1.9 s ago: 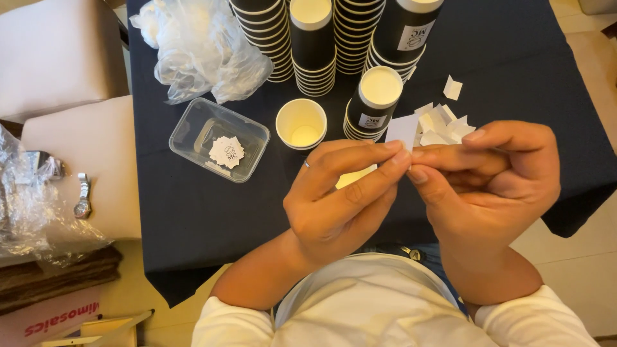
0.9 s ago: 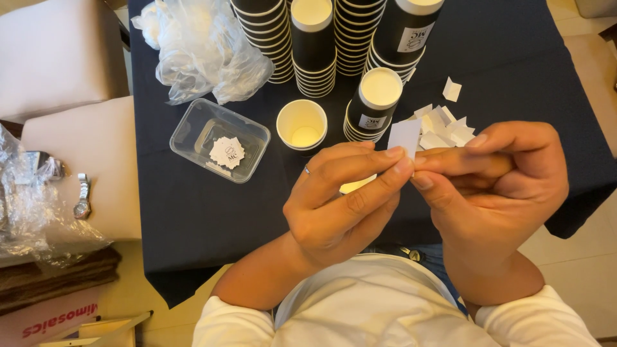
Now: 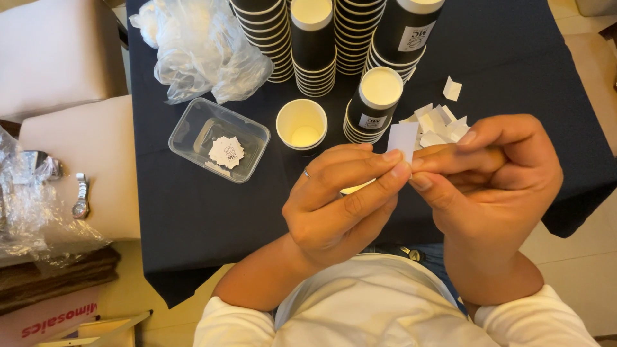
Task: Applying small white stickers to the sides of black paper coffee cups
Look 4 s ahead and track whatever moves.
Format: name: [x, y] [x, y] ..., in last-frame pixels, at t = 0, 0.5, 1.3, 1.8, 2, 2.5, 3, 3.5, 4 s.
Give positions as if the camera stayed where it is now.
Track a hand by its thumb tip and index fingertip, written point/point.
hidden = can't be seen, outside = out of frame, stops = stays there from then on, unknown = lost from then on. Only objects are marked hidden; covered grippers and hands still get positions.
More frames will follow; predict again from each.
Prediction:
white MC logo sticker: [402, 141] [404, 141] [394, 143] [379, 139] [370, 130] [373, 138] [376, 133] [384, 129] [382, 131]
left hand: [393, 179]/[401, 172] [392, 181]/[402, 173] [389, 161]/[388, 157] [369, 147]/[371, 147] [366, 145]/[370, 142] [349, 137]/[350, 132] [371, 142]/[363, 123] [377, 140]/[372, 125] [372, 137]/[373, 133]
right hand: [411, 166]/[468, 150] [412, 168]/[466, 150] [398, 159]/[461, 130] [363, 161]/[390, 140] [377, 145]/[385, 144] [392, 140]/[404, 102] [371, 147]/[411, 98] [381, 142]/[420, 98] [382, 143]/[420, 107]

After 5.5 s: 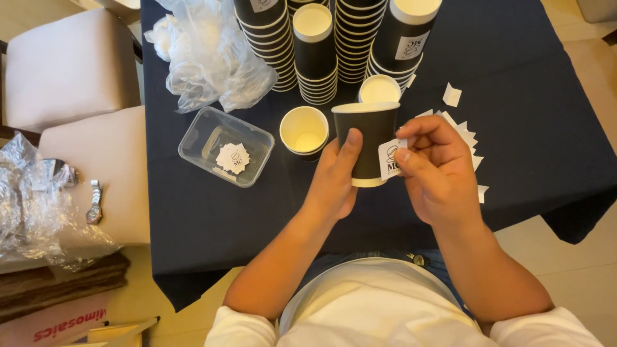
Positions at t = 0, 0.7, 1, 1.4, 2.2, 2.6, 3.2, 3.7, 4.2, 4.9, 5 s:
white MC logo sticker: [392, 158] [382, 143] [382, 140] [378, 141] [407, 159] [378, 151] [383, 110] [372, 123] stops
black paper coffee cup: [366, 143] [366, 128] [363, 127] [361, 125] [403, 136] [377, 130] [390, 82] [370, 100] stops
white MC logo sticker: hidden hidden hidden hidden hidden hidden hidden hidden [240, 155] [261, 145] [296, 156]
left hand: [359, 120]/[386, 131] [367, 132]/[360, 119] [375, 129]/[358, 117] [365, 121]/[360, 117] [398, 144]/[390, 116] [351, 137]/[359, 110] [339, 147]/[305, 114] [299, 151]/[260, 118] [246, 164]/[239, 143] [255, 140]/[248, 131] [293, 150]/[283, 139]
right hand: [397, 153]/[400, 136] [384, 139]/[394, 126] [379, 138]/[391, 125] [394, 140]/[400, 116] [427, 144]/[419, 102] [395, 158]/[405, 102] [376, 103]/[407, 62] [359, 120]/[382, 100] [327, 155]/[333, 145] [327, 163]/[331, 157] [322, 175]/[327, 170]

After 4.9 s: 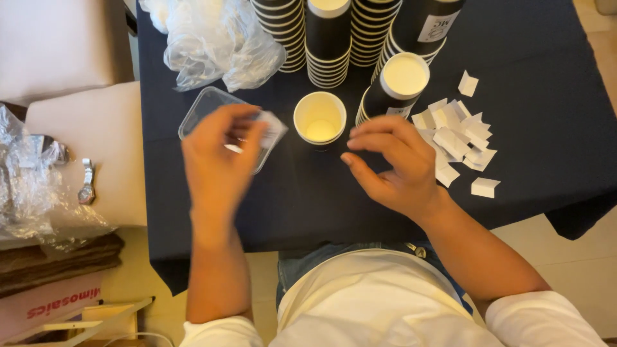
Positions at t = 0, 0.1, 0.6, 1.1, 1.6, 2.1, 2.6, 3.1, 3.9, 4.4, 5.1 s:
white MC logo sticker: [271, 129] [311, 143] [388, 127] [406, 149] [414, 165] [414, 166] [414, 168] [413, 170] [414, 170] [404, 175] [392, 155]
left hand: [265, 123]/[258, 113] [308, 137]/[298, 124] [394, 159]/[390, 147] [393, 181]/[407, 174] [396, 196]/[415, 191] [394, 198]/[411, 193] [395, 195]/[412, 193] [391, 198]/[409, 195] [406, 202]/[418, 201] [397, 184]/[393, 163] [374, 156]/[392, 140]
right hand: [343, 151]/[348, 145] [339, 165]/[345, 160] [404, 151]/[406, 143] [415, 169]/[417, 172] [422, 188]/[421, 189] [420, 188]/[418, 189] [419, 189]/[419, 190] [417, 191]/[416, 191] [424, 190]/[422, 191] [410, 182]/[415, 193] [398, 152]/[407, 135]

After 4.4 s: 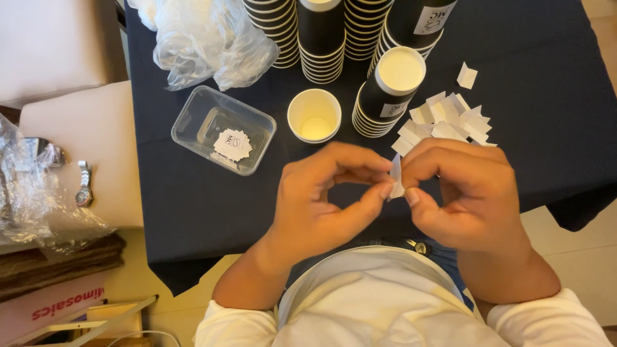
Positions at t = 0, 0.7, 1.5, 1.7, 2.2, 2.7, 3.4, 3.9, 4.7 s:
white MC logo sticker: [396, 176] [385, 156] [382, 144] [389, 142] [386, 142] [381, 142] [397, 152] [379, 166] [371, 178]
black paper coffee cup: [314, 142] [314, 142] [314, 142] [314, 142] [314, 142] [314, 142] [314, 142] [349, 156] [348, 156]
black paper coffee cup: [314, 116] [314, 116] [314, 116] [314, 116] [314, 116] [314, 116] [314, 116] [343, 121] [342, 121]
left hand: [390, 187]/[385, 165] [365, 158]/[384, 141] [380, 156]/[380, 148] [373, 151]/[368, 135] [377, 151]/[375, 140] [372, 149]/[371, 144] [355, 143]/[299, 75] [332, 133]/[364, 132] [350, 146]/[367, 134]
right hand: [403, 184]/[409, 195] [391, 151]/[401, 134] [389, 155]/[439, 98] [393, 148]/[448, 96] [386, 152]/[434, 97] [383, 146]/[428, 115] [399, 147]/[389, 142] [384, 160]/[382, 159] [374, 171]/[375, 170]

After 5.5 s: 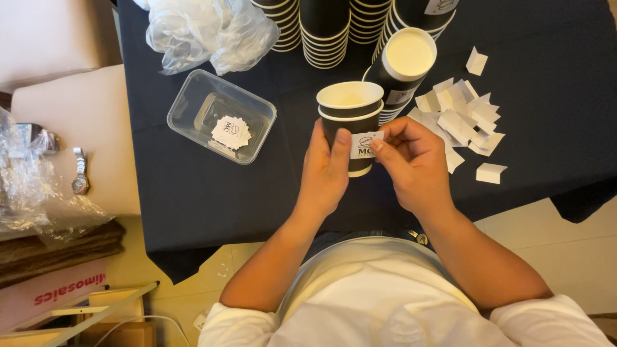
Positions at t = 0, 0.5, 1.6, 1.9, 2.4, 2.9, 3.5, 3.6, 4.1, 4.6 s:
white MC logo sticker: [366, 146] [362, 145] [364, 175] [379, 214] [396, 168] [398, 85] [396, 91] stops
black paper coffee cup: [352, 141] [351, 141] [366, 158] [382, 191] [406, 140] [416, 53] [405, 60] stops
black paper coffee cup: [350, 103] [349, 102] [344, 135] [354, 173] [302, 116] [343, 139] stops
white MC logo sticker: hidden hidden hidden hidden hidden hidden [231, 128] [226, 124] [325, 128] [384, 137]
left hand: [344, 125]/[344, 112] [358, 131]/[349, 115] [361, 163]/[348, 105] [351, 225]/[372, 142] [325, 133]/[284, 86] [327, 148]/[292, 94] [225, 122]/[226, 103] [217, 117]/[217, 96] [313, 123]/[310, 113] [383, 157]/[379, 131]
right hand: [373, 141]/[377, 142] [378, 141]/[376, 136] [348, 198]/[369, 129] [384, 234]/[381, 161] [400, 187]/[430, 120] [395, 88]/[422, 13] [413, 82]/[443, 49] [413, 88]/[441, 55] [372, 141]/[382, 143] [387, 146]/[415, 132]

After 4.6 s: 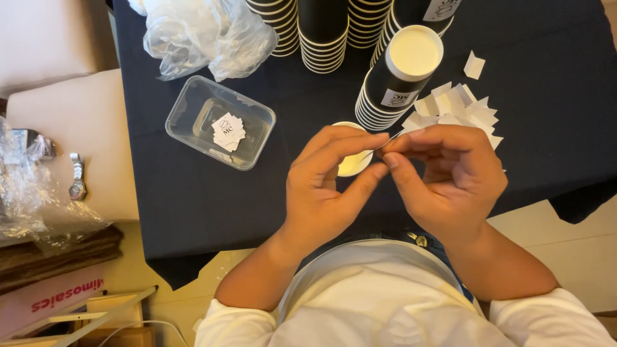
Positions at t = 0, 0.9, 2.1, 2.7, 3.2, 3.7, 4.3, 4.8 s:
white MC logo sticker: [386, 144] [388, 144] [390, 153] stops
left hand: [386, 164]/[381, 138] [382, 173]/[383, 162] [381, 182]/[386, 178] [380, 182]/[387, 181] stops
right hand: [389, 153]/[417, 139] [402, 163]/[445, 143] [400, 176]/[454, 155] [401, 177]/[443, 156] [401, 178]/[440, 160] [402, 182]/[442, 164] [400, 180]/[439, 162] [398, 178]/[436, 163]

